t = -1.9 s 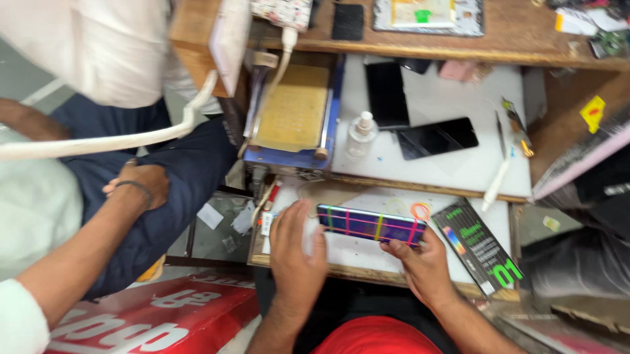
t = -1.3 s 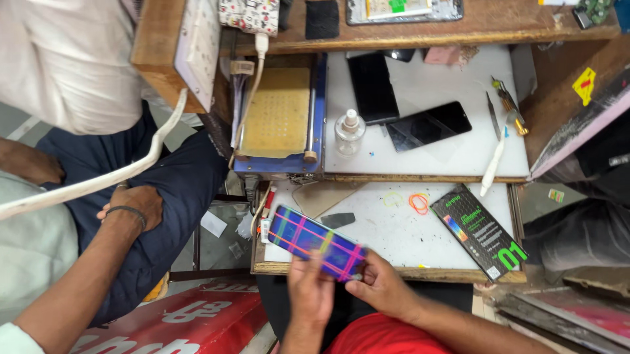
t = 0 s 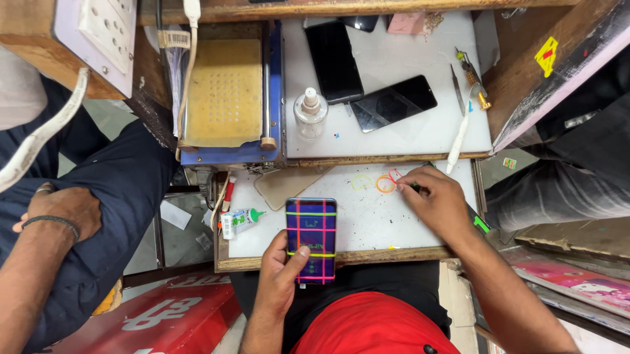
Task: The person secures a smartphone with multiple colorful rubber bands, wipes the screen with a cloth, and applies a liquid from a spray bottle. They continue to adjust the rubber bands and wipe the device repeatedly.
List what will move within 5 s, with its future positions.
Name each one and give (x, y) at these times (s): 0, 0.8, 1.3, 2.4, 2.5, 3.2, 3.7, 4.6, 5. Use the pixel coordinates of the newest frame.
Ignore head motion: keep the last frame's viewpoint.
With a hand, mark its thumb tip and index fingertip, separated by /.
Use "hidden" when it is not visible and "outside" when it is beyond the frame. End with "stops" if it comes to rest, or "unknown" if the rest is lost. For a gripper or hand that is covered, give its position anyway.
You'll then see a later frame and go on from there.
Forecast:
smartphone wrapped in colorful rubber bands: (311, 241) (367, 247) (370, 244) (374, 281) (373, 277) (354, 249) (357, 255) (363, 260) (356, 242)
pink rubber band: (395, 178) hidden hidden (375, 240) (377, 234) (391, 212) (393, 208) (383, 214) (386, 204)
left hand: (306, 248)/(309, 231) (354, 254)/(367, 232) (356, 251)/(368, 230) (365, 284)/(367, 268) (361, 282)/(363, 267) (348, 250)/(356, 238) (352, 251)/(363, 239) (351, 274)/(348, 257) (343, 257)/(339, 242)
right hand: (404, 189)/(403, 184) (387, 224)/(379, 213) (390, 234)/(377, 224) (383, 223)/(398, 240) (383, 215)/(395, 236) (395, 222)/(382, 201) (391, 226)/(384, 199) (403, 219)/(382, 218) (393, 213)/(383, 202)

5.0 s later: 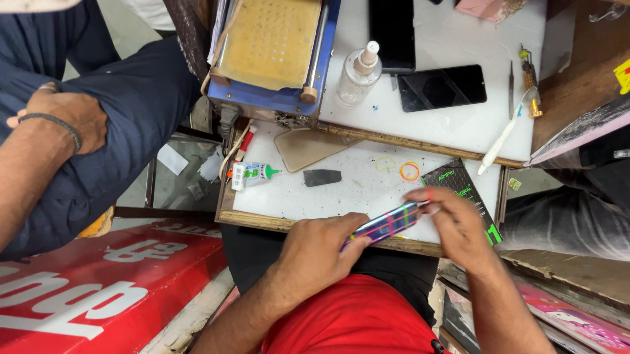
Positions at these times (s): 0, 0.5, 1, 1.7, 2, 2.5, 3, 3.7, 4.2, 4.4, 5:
smartphone wrapped in colorful rubber bands: (379, 229) (391, 229) (325, 184) (380, 194) (385, 208) (416, 211) (377, 200) (400, 224) (397, 227) (394, 217) (384, 220)
pink rubber band: (429, 197) (408, 201) (389, 205) (379, 195) (395, 201) (386, 200) (377, 199) (400, 218) (396, 218) (394, 210) (385, 214)
left hand: (367, 242)/(365, 225) (368, 236)/(367, 223) (318, 190)/(320, 170) (363, 201)/(357, 179) (372, 211)/(360, 189) (387, 224)/(404, 202) (368, 205)/(360, 178) (374, 224)/(382, 214) (361, 225)/(383, 210) (367, 214)/(368, 185) (389, 237)/(378, 189)
right hand: (421, 208)/(413, 195) (377, 239)/(377, 221) (481, 208)/(467, 227) (399, 243)/(398, 233) (492, 198)/(465, 197) (466, 257)/(420, 223) (422, 216)/(413, 205) (412, 202)/(398, 179) (404, 201)/(388, 181) (417, 203)/(399, 182) (409, 220)/(411, 198)

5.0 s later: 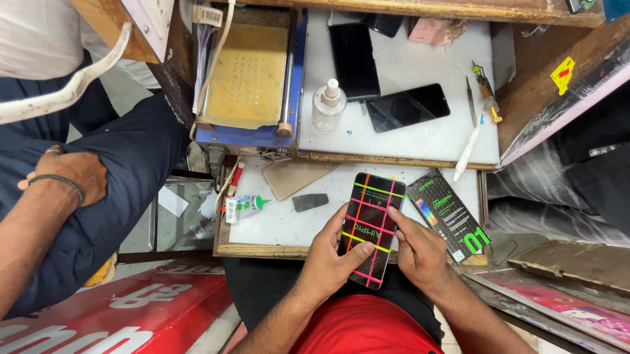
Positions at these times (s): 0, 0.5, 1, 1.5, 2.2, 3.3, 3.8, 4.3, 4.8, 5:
smartphone wrapped in colorful rubber bands: (371, 230) (367, 241) (348, 257) (348, 240) (339, 237) (339, 248) (339, 243) (347, 259) (318, 254) (345, 265)
left hand: (375, 246)/(362, 202) (339, 250)/(316, 197) (346, 253)/(318, 202) (319, 222)/(301, 185) (300, 234)/(353, 223) (300, 254)/(362, 231) (291, 242)/(367, 230) (301, 263)/(370, 235) (287, 269)/(328, 229) (314, 274)/(363, 249)
right hand: (396, 228)/(394, 207) (390, 249)/(398, 235) (373, 274)/(379, 246) (376, 251)/(380, 220) (378, 278)/(374, 256) (380, 293)/(381, 242) (367, 308)/(384, 261) (368, 308)/(388, 267) (389, 222)/(380, 206) (380, 232)/(364, 222)

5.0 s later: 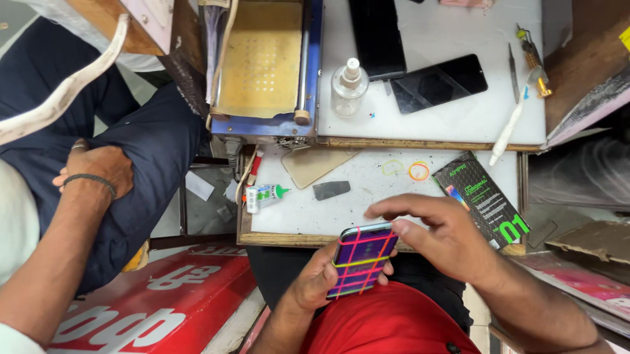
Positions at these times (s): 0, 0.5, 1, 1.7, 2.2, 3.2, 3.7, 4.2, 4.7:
smartphone wrapped in colorful rubber bands: (361, 260) (371, 263) (379, 264) (315, 234) (331, 242) (379, 249) (313, 181) (411, 227) (414, 255)
yellow-green rubber band: (393, 168) (393, 168) (393, 168) (393, 168) hidden hidden (395, 229) (410, 234) (433, 242)
left hand: (329, 271)/(381, 240) (338, 267)/(389, 241) (342, 269)/(392, 250) (304, 235)/(324, 209) (326, 232)/(327, 215) (383, 238)/(385, 217) (288, 180)/(273, 140) (404, 236)/(405, 222) (415, 253)/(414, 225)
right hand: (399, 225)/(381, 213) (391, 226)/(375, 227) (387, 250)/(378, 230) (448, 190)/(449, 180) (383, 176)/(387, 170) (444, 230)/(416, 183) (454, 224)/(435, 218) (538, 205)/(435, 202) (444, 214)/(427, 212)

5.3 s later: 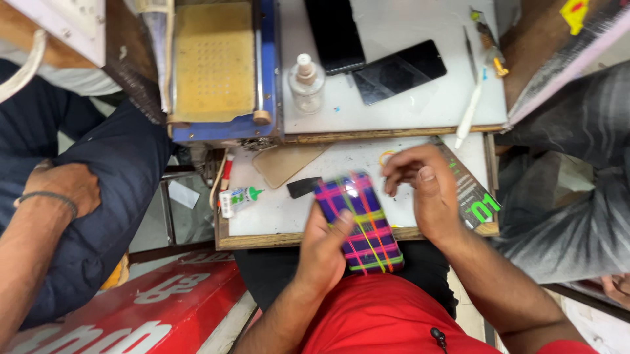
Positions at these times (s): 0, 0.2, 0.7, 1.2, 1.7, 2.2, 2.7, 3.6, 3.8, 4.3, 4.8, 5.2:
smartphone wrapped in colorful rubber bands: (359, 223) (318, 194) (315, 191) (322, 196) (364, 214) (391, 249) (382, 257) (381, 217) (394, 217) (391, 242) (392, 251) (388, 249)
yellow-green rubber band: (362, 228) (317, 197) (314, 194) (320, 200) (364, 218) (393, 241) (383, 262) (382, 218) (400, 217) (390, 239) (391, 247) (387, 246)
left hand: (347, 212)/(346, 187) (298, 189)/(291, 164) (293, 190)/(284, 168) (299, 195)/(290, 173) (332, 218)/(327, 197) (352, 259)/(348, 248) (350, 254)/(350, 234) (351, 223)/(346, 195) (376, 241)/(365, 224) (388, 259)/(393, 218) (391, 267)/(394, 229) (386, 266)/(386, 227)
right hand: (428, 174)/(402, 174) (402, 225)/(393, 222) (378, 239)/(372, 226) (377, 227)/(389, 201) (411, 220)/(406, 199) (439, 245)/(437, 234) (451, 267)/(417, 245) (408, 257)/(418, 207) (443, 213)/(424, 189) (421, 215)/(417, 178) (422, 202)/(416, 191) (418, 226)/(418, 193)

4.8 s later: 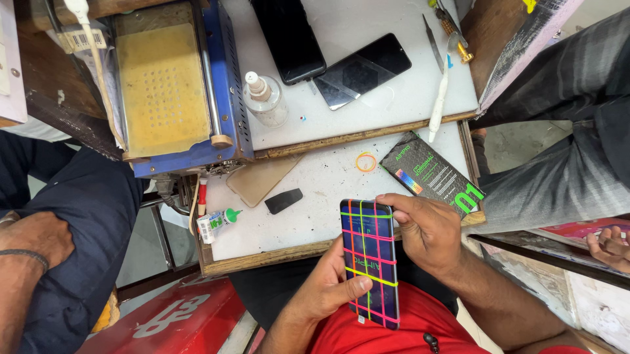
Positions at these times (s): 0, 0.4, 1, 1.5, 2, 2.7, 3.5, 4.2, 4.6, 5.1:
smartphone wrapped in colorful rubber bands: (369, 262) (364, 260) (373, 260) (360, 258) (358, 261) (351, 263) (356, 259) (351, 244) (355, 246) (390, 238)
yellow-green rubber band: (365, 260) (361, 259) (377, 259) (363, 257) (359, 261) (348, 264) (355, 260) (353, 244) (356, 246) (392, 238)
left hand: (369, 279)/(372, 235) (364, 279)/(363, 235) (337, 252)/(330, 237) (319, 247)/(320, 240) (312, 238)/(317, 219) (335, 248)/(338, 220) (341, 244)/(347, 220) (335, 237)/(332, 214) (320, 236)/(319, 228) (242, 230)/(223, 207)
right hand: (392, 207)/(384, 195) (390, 233)/(386, 198) (385, 224)/(373, 191) (377, 234)/(374, 194) (374, 241)/(367, 202) (376, 238)/(367, 207) (388, 221)/(367, 215) (365, 229)/(357, 197) (369, 229)/(357, 205) (397, 214)/(384, 199)

